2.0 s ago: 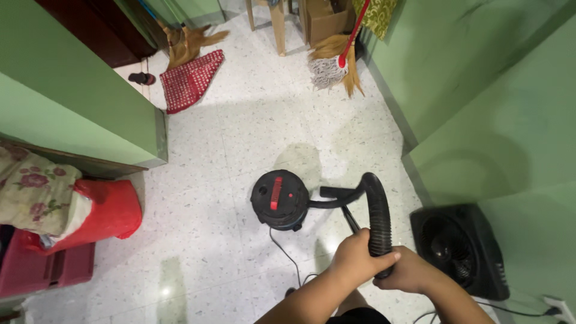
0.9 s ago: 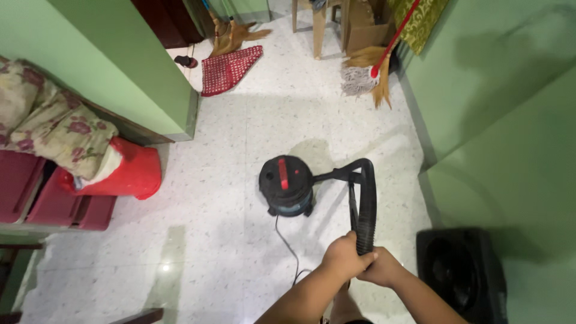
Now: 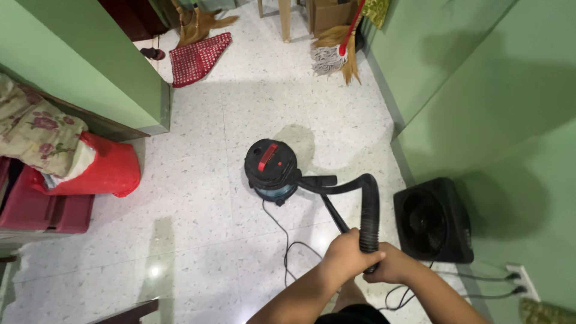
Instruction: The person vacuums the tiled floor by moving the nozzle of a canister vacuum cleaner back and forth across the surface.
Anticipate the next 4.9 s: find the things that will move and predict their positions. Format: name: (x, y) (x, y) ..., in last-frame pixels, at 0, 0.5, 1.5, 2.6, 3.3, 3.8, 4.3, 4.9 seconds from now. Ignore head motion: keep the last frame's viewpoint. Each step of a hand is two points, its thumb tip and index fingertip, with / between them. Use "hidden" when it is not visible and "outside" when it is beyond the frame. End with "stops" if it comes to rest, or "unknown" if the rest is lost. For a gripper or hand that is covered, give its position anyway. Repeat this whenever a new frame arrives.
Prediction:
black vacuum hose and wand with floor nozzle: (369, 212) (369, 163) (369, 198) (352, 128) (370, 180) (384, 141) (396, 130) (385, 164)
left hand: (384, 256)/(363, 242) (388, 200)/(367, 192) (379, 240)/(362, 228) (369, 166)/(353, 163) (380, 210)/(364, 204) (394, 169)/(378, 164) (405, 154)/(390, 151) (380, 197)/(365, 188)
right hand: (366, 278)/(363, 267) (373, 221)/(370, 212) (368, 263)/(371, 253) (366, 179)/(362, 170) (366, 240)/(369, 232) (375, 196)/(377, 189) (385, 175)/(386, 169) (366, 213)/(367, 205)

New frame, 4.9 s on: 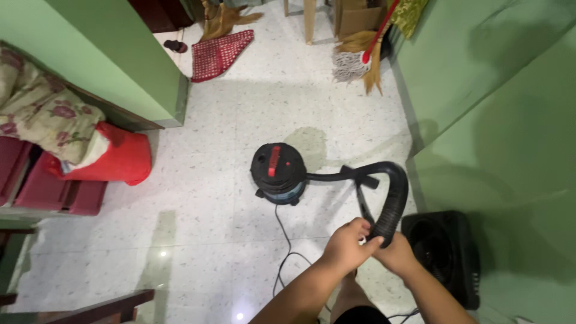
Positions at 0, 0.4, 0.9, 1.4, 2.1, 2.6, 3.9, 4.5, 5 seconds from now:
black vacuum hose and wand with floor nozzle: (394, 200) (385, 158) (353, 110) (359, 120) (332, 129) (247, 206) (285, 193) (255, 256) (253, 211)
black vacuum canister with red handle: (278, 172) (278, 172) (278, 172) (284, 167) (259, 214) (238, 287) stops
left hand: (383, 240)/(369, 225) (325, 201)/(321, 196) (291, 151)/(285, 148) (284, 154)/(274, 152) (257, 202)/(253, 210) (225, 241)/(226, 244) (316, 216)/(298, 210) (284, 288)/(269, 275) (285, 239)/(266, 228)
right hand: (368, 248)/(371, 238) (357, 198)/(362, 188) (333, 145)/(340, 137) (330, 157)/(336, 150) (315, 169)/(318, 158) (271, 244)/(263, 231) (314, 236)/(306, 216) (286, 305)/(283, 277) (282, 257)/(276, 234)

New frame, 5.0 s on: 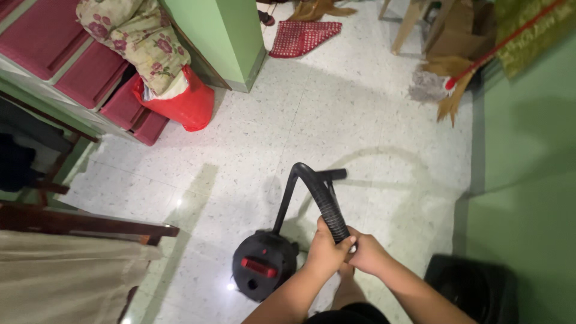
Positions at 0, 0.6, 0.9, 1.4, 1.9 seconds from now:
black vacuum hose and wand with floor nozzle: (324, 200) (330, 154) (332, 158) (295, 211) (292, 225)
left hand: (353, 238)/(332, 221) (345, 183)/(328, 169) (350, 189)/(334, 176) (306, 254)/(292, 233) (292, 275)/(277, 225)
right hand: (339, 254)/(337, 230) (371, 213)/(369, 197) (354, 217)/(353, 190) (300, 272)/(303, 253) (283, 281)/(285, 262)

